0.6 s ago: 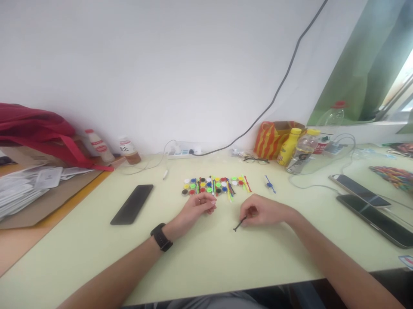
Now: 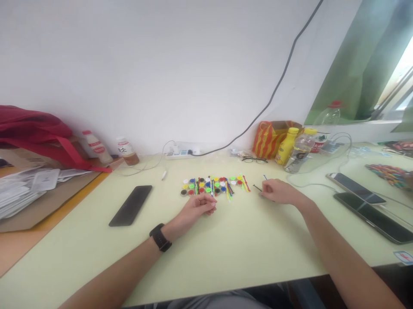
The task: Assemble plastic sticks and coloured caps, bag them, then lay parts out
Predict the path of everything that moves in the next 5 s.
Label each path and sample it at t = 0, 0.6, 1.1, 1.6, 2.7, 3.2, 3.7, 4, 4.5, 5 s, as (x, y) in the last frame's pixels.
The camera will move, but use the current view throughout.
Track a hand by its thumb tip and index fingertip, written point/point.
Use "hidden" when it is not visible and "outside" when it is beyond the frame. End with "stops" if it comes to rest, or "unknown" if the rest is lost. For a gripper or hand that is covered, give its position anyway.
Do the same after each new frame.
black plastic stick: (259, 189) (262, 180) (266, 180) hidden (260, 177) (260, 177) (260, 177) (260, 177) (260, 177) hidden
red plastic stick: (247, 183) (247, 183) (247, 183) (247, 183) (260, 168) (248, 179) (247, 180) (248, 183) (249, 196) (244, 187)
red round cap: (239, 183) (239, 183) (239, 183) (239, 183) (239, 183) (239, 183) (239, 183) (239, 183) (237, 195) (237, 195)
right hand: (263, 194)/(268, 196) (263, 183)/(265, 182) (267, 182)/(271, 181) (251, 183)/(247, 183) (259, 170)/(258, 173) (255, 181)/(251, 183) (253, 181)/(249, 183) (253, 184)/(247, 185) (255, 193)/(251, 196) (251, 185)/(247, 188)

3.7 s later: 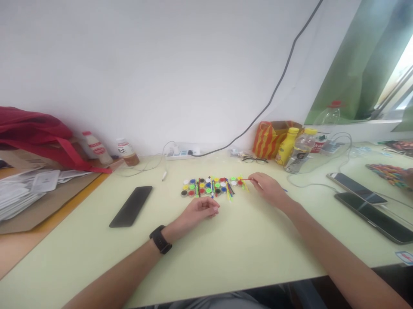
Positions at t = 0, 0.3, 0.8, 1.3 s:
red plastic stick: (248, 180) (248, 183) (250, 196) (245, 187)
red round cap: (239, 183) (240, 184) (238, 195) (238, 195)
right hand: (253, 181)/(249, 183) (253, 184)/(248, 185) (255, 193)/(252, 196) (251, 186)/(247, 188)

